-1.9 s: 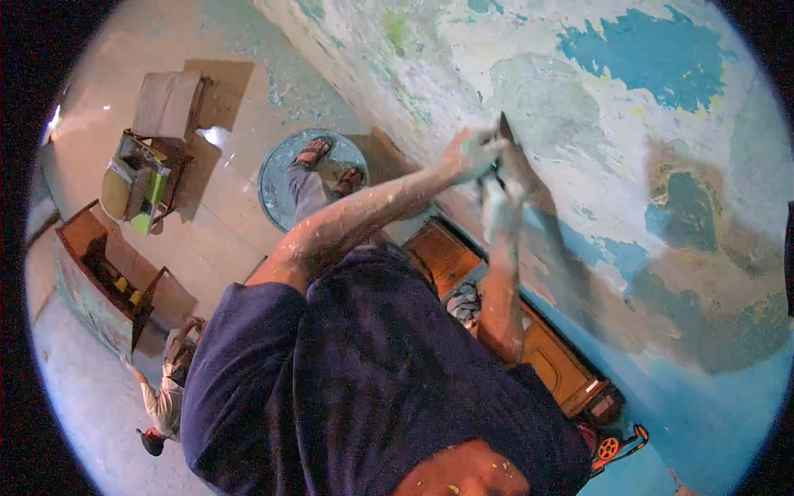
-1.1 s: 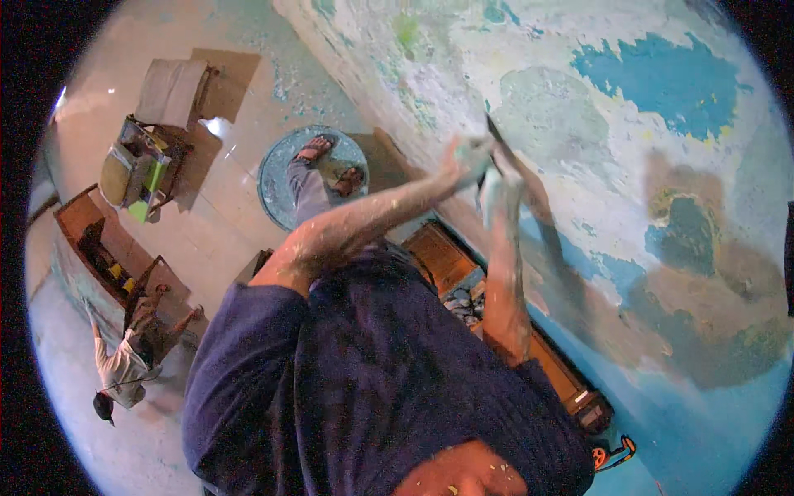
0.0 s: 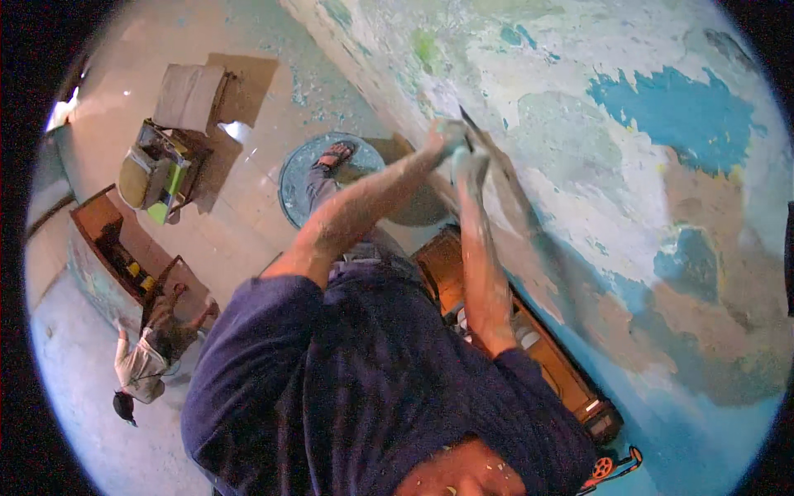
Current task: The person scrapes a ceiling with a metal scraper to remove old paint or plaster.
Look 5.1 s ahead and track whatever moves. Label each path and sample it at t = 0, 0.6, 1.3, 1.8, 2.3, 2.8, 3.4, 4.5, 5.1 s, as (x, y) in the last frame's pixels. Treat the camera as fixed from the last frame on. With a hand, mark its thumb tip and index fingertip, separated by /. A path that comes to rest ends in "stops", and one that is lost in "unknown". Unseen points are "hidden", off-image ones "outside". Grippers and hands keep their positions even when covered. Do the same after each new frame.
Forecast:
metal scraper with dark handle: (465, 123) (496, 123) (497, 131) (474, 113) (459, 94) (460, 81) (439, 72) (433, 59) (431, 46)
left hand: (468, 135)/(468, 134) (492, 134)/(491, 141) (501, 137)/(498, 142) (480, 123)/(480, 131) (466, 105)/(466, 115) (467, 93)/(465, 99) (445, 82)/(444, 83) (427, 67)/(433, 72) (440, 56)/(434, 61)
right hand: (473, 145)/(474, 142) (481, 153)/(485, 143) (502, 152)/(497, 146) (482, 138)/(477, 137) (469, 116)/(464, 115) (460, 99)/(460, 94) (440, 89)/(434, 96) (423, 69)/(427, 66) (437, 51)/(429, 54)

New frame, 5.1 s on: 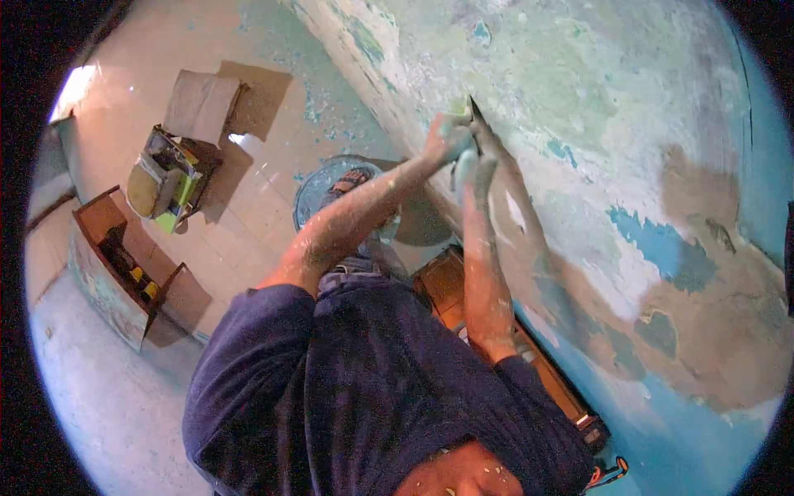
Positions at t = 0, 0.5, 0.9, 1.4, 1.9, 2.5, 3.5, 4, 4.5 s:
metal scraper with dark handle: (473, 117) (519, 138) (505, 127) (516, 141) (506, 125) (483, 108) (493, 117) (473, 94) (488, 92)
left hand: (478, 126)/(470, 125) (511, 153)/(504, 150) (510, 147)/(501, 144) (510, 147)/(506, 152) (504, 136)/(495, 137) (491, 115)/(483, 121) (482, 117)/(474, 119) (480, 109)/(471, 110) (488, 98)/(478, 105)
right hand: (482, 131)/(471, 126) (516, 163)/(496, 156) (509, 158)/(489, 156) (515, 169)/(497, 161) (506, 147)/(486, 143) (488, 126)/(470, 123) (486, 126)/(467, 123) (477, 118)/(458, 118) (486, 110)/(464, 111)

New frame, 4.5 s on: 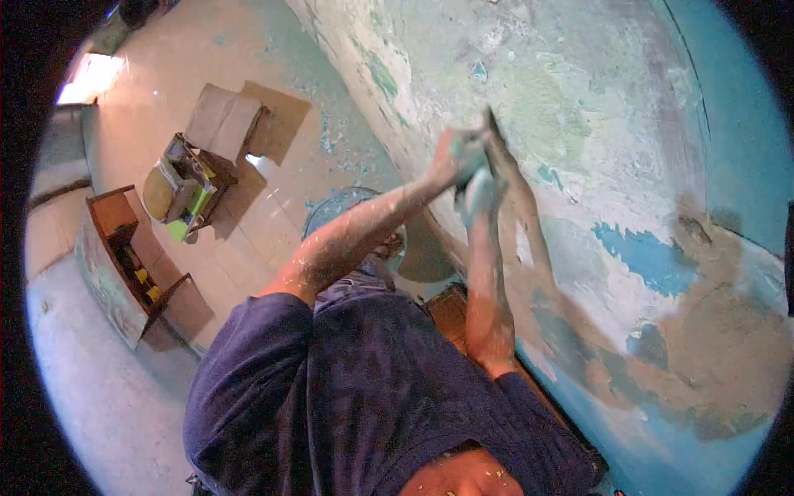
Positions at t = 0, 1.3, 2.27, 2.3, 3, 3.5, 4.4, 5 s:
metal scraper with dark handle: (488, 126) (463, 128) (531, 203) (531, 203) (528, 180) (513, 165) (505, 177) (512, 186)
left hand: (488, 133)/(479, 139) (467, 140)/(464, 151) (533, 200)/(521, 209) (533, 201)/(520, 206) (528, 192)/(520, 192) (529, 182)/(519, 189) (511, 193)/(504, 197) (519, 202)/(512, 205)
right hand: (485, 143)/(465, 144) (460, 149)/(453, 151) (528, 217)/(516, 208) (527, 213)/(515, 204) (515, 210)/(506, 200) (514, 202)/(499, 195) (507, 204)/(495, 199) (503, 215)/(500, 205)

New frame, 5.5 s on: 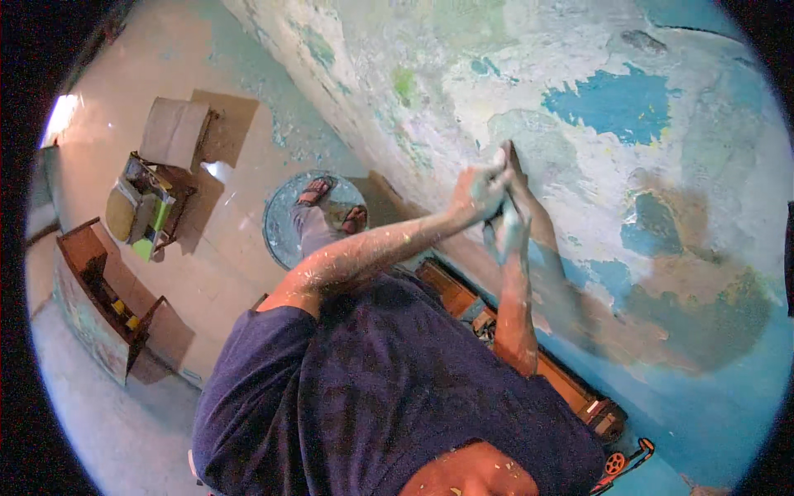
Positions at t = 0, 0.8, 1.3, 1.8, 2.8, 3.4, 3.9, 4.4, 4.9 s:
metal scraper with dark handle: (506, 161) (461, 137) (488, 160) (496, 163) (471, 129) (469, 148) (485, 162) (482, 151) (490, 156)
left hand: (508, 170)/(501, 162) (483, 156)/(478, 164) (492, 167)/(484, 167) (492, 167)/(484, 173) (482, 137)/(478, 148) (484, 163)/(482, 172) (495, 175)/(484, 176) (493, 163)/(485, 172) (494, 163)/(486, 171)
right hand: (502, 184)/(489, 177) (490, 177)/(479, 170) (488, 184)/(483, 174) (488, 185)/(475, 180) (479, 168)/(469, 162) (486, 183)/(485, 174) (494, 194)/(479, 191) (495, 181)/(487, 166) (491, 175)/(484, 164)

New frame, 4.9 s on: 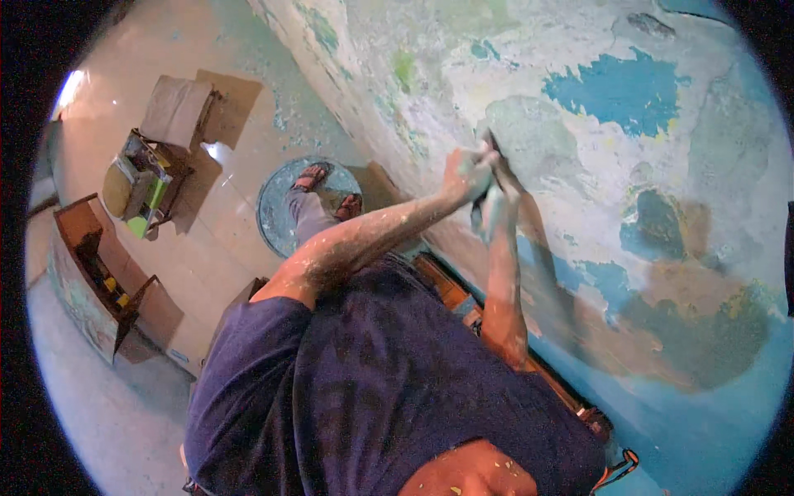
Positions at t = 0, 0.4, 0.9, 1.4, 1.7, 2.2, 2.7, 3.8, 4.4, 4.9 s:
metal scraper with dark handle: (490, 146) (469, 140) (472, 137) (478, 140) (483, 143) (480, 164) (468, 144) (465, 137) (486, 163) (469, 154)
left hand: (493, 154)/(485, 161) (480, 151)/(473, 166) (479, 150)/(474, 161) (479, 147)/(474, 163) (488, 154)/(479, 162) (485, 175)/(474, 178) (474, 157)/(465, 163) (475, 150)/(462, 156) (492, 169)/(480, 173) (479, 168)/(469, 172)
right hand: (489, 166)/(484, 155) (479, 169)/(476, 158) (479, 163)/(473, 157) (483, 164)/(480, 155) (482, 168)/(476, 160) (482, 186)/(470, 179) (471, 170)/(459, 166) (481, 166)/(460, 159) (490, 181)/(475, 179) (467, 181)/(454, 182)

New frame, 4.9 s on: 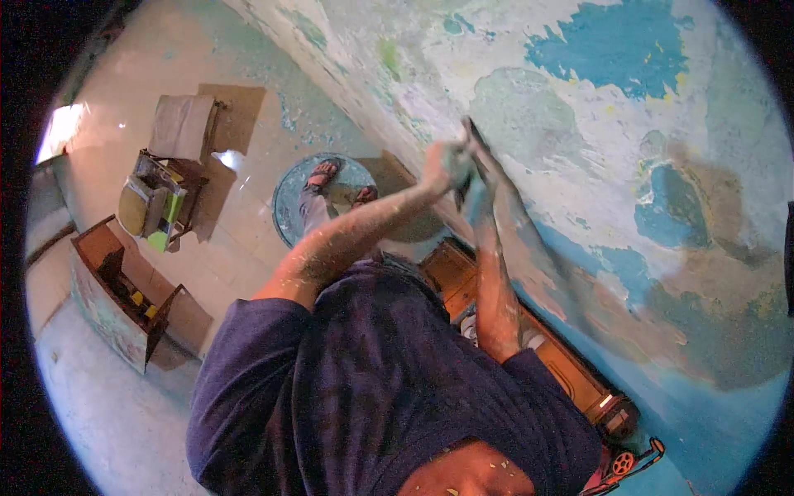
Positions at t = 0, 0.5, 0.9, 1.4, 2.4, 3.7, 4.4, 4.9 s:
metal scraper with dark handle: (468, 136) (493, 161) (499, 149) (507, 140) (471, 124) (442, 96) (473, 88) (432, 70)
left hand: (480, 151)/(471, 156) (489, 162)/(483, 163) (503, 153)/(500, 165) (506, 154)/(503, 160) (466, 134)/(464, 133) (450, 108)/(451, 115) (467, 98)/(468, 110) (441, 84)/(442, 82)
right hand: (469, 165)/(457, 167) (496, 170)/(479, 162) (507, 166)/(493, 160) (500, 177)/(489, 169) (472, 148)/(460, 143) (451, 124)/(444, 119) (464, 122)/(451, 109) (440, 95)/(425, 108)

